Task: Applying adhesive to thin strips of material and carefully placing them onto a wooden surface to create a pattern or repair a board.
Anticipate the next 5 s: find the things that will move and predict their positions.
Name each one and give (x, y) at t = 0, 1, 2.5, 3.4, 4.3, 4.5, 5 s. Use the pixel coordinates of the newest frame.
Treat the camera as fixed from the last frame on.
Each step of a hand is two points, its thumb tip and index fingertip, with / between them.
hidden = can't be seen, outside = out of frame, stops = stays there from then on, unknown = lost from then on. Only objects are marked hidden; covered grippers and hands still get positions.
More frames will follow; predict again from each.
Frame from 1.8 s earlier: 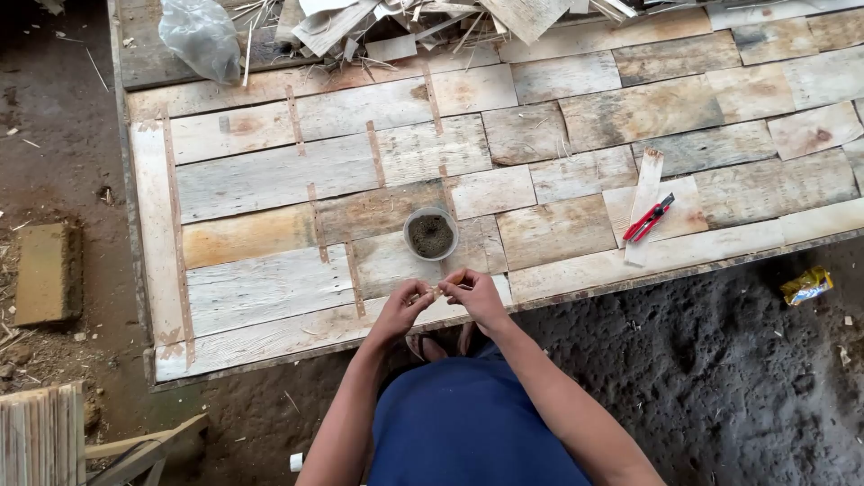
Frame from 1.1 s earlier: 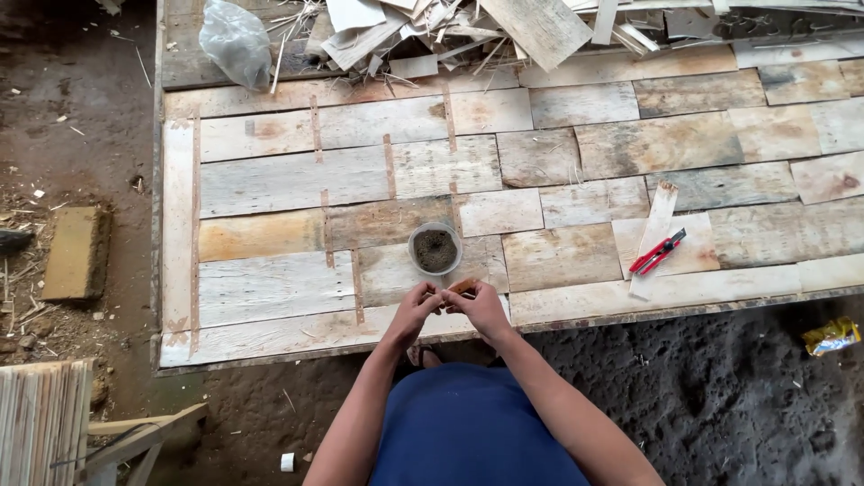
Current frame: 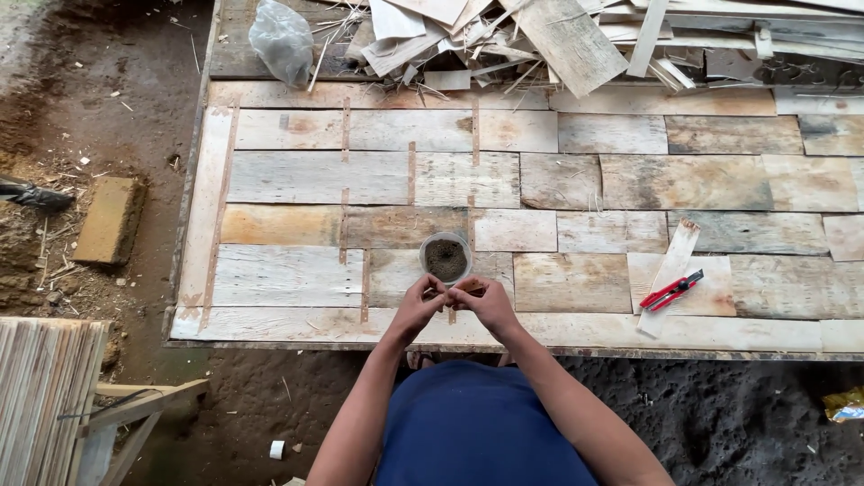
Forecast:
small roll of brown paper tape: (435, 293) (434, 293) (385, 322) (380, 328) (378, 332) (385, 333) hidden
short brown tape strip: hidden hidden (449, 263) (442, 263) (450, 263) (452, 261) (505, 292)
left hand: (446, 299)/(443, 293) (446, 300)/(447, 284) (390, 317)/(391, 308) (386, 326)/(388, 316) (385, 331)/(387, 321) (390, 333)/(393, 322) (451, 349)/(450, 330)
right hand: (448, 292)/(451, 290) (448, 299)/(449, 294) (454, 260)/(451, 251) (455, 282)/(436, 259) (461, 263)/(464, 264) (464, 261)/(465, 261) (497, 293)/(500, 291)

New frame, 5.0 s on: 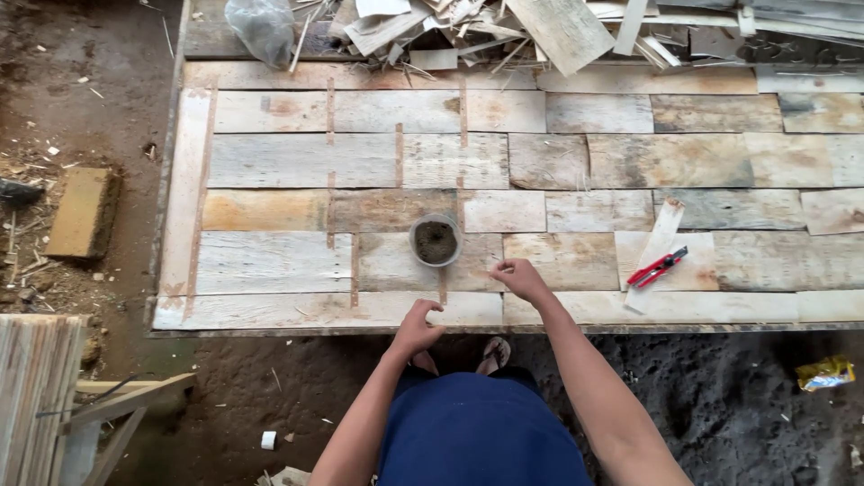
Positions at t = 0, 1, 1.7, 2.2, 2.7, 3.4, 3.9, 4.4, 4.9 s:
short brown tape strip: (497, 271) (505, 309) (504, 311) (505, 311) (506, 309) hidden hidden hidden (504, 310)
left hand: (443, 329)/(442, 311) (493, 354)/(495, 314) (490, 354)/(495, 313) (493, 351)/(495, 313) (515, 351)/(501, 310) (497, 339)/(500, 308) (497, 344)/(502, 309) (498, 353)/(502, 310) (500, 355)/(498, 315)
right hand: (488, 272)/(491, 270) (508, 306)/(510, 303) (515, 310)/(504, 297) (528, 325)/(510, 304) (533, 323)/(509, 302) (536, 329)/(507, 306) (535, 327)/(508, 306) stops

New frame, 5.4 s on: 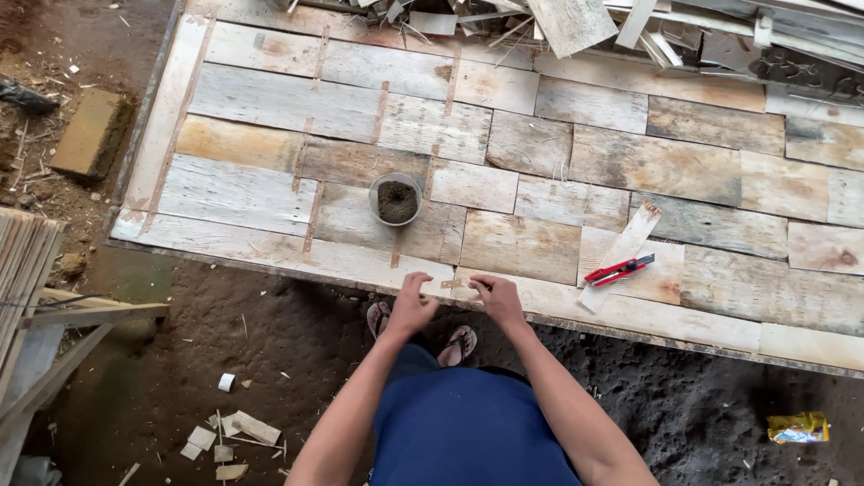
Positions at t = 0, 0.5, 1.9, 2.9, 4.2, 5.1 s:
small roll of brown paper tape: hidden (406, 263) (359, 194) (366, 186) (367, 183) (352, 194)
left hand: (432, 301)/(433, 280) (400, 261)/(409, 243) (370, 194)/(376, 194) (374, 190)/(380, 191) (377, 179)/(381, 179) (358, 190)/(362, 190)
right hand: (470, 283)/(467, 282) (450, 248)/(438, 253) (384, 185)/(389, 182) (370, 183)/(376, 176) (369, 174)/(380, 169) (392, 199)/(392, 190)

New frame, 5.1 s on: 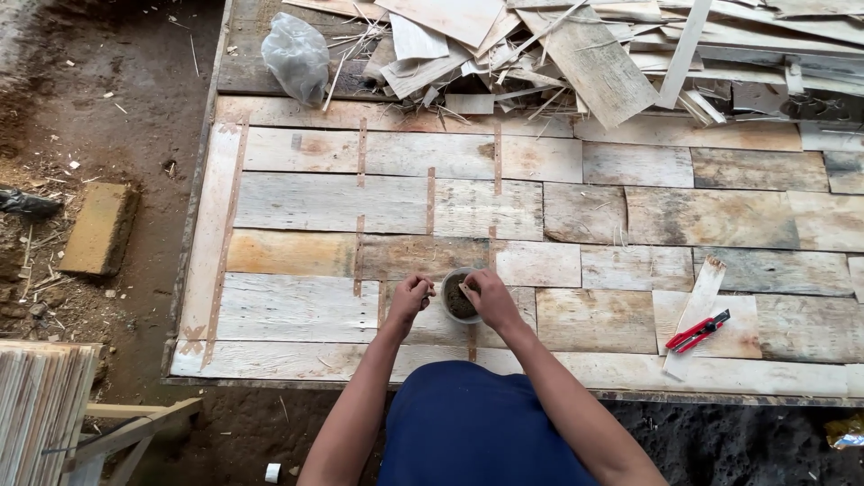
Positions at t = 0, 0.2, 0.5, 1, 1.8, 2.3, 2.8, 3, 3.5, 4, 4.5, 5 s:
small roll of brown paper tape: (423, 290) hidden hidden hidden (409, 313) (419, 331) hidden hidden hidden hidden hidden hidden
short brown tape strip: (466, 290) (465, 291) (468, 291) (468, 287) (467, 288) (480, 289) (544, 323) (540, 347) (535, 368) stops
left hand: (428, 285)/(433, 285) (422, 291)/(426, 292) (421, 301)/(425, 301) (419, 300)/(422, 300) (412, 305)/(422, 306) (421, 322)/(433, 325) (482, 361)/(483, 359) (501, 384)/(505, 367) (517, 401)/(518, 366) (517, 404)/(525, 362) stops
right hand: (467, 292)/(465, 283) (473, 296)/(466, 291) (476, 303)/(467, 295) (474, 293)/(465, 285) (468, 291)/(469, 286) (483, 286)/(487, 283) (533, 328)/(537, 321) (546, 351)/(544, 345) (550, 372)/(545, 371) stops

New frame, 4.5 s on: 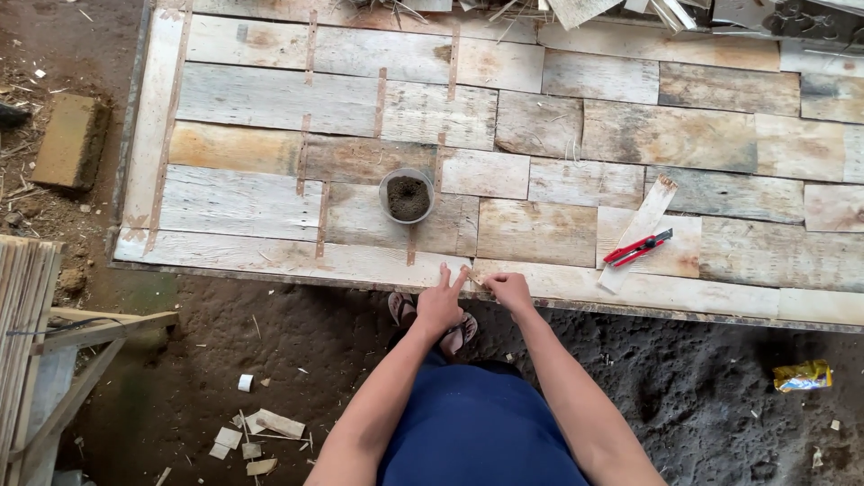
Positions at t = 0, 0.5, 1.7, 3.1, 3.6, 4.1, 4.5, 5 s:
left hand: (451, 307)/(465, 270) (452, 307)/(465, 271) (456, 311)/(468, 276) (465, 296)/(465, 273) (460, 306)/(468, 276) (470, 314)/(473, 279) (471, 317)/(472, 277) (465, 311)/(466, 281)

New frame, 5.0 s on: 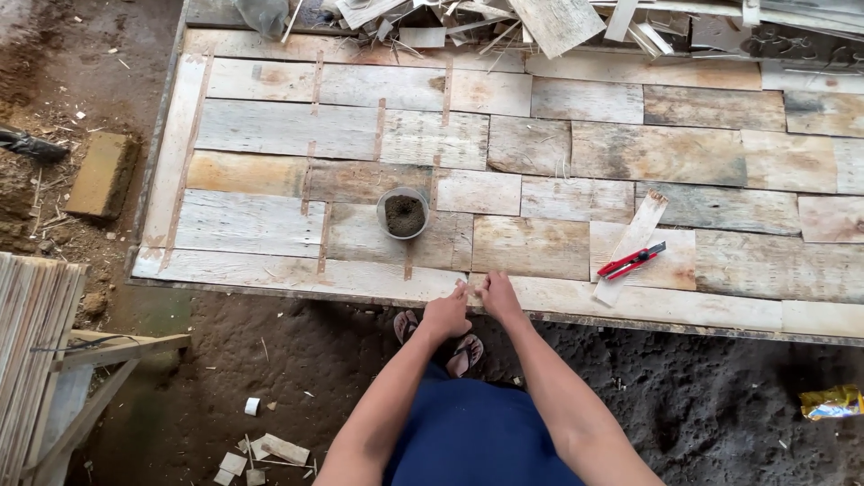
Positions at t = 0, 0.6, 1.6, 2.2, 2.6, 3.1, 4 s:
small roll of brown paper tape: hidden hidden (431, 297) (409, 285) (395, 278) (388, 273) (375, 267)
left hand: (462, 322)/(464, 293) (455, 316)/(457, 295) (435, 303)/(438, 279) (418, 295)/(410, 264) (405, 293)/(400, 260) (402, 291)/(397, 257) (368, 265)/(383, 251)
right hand: (475, 291)/(486, 288) (490, 280)/(490, 277) (455, 278)/(453, 287) (409, 291)/(413, 262) (397, 284)/(403, 261) (394, 279)/(399, 259) (419, 246)/(399, 245)

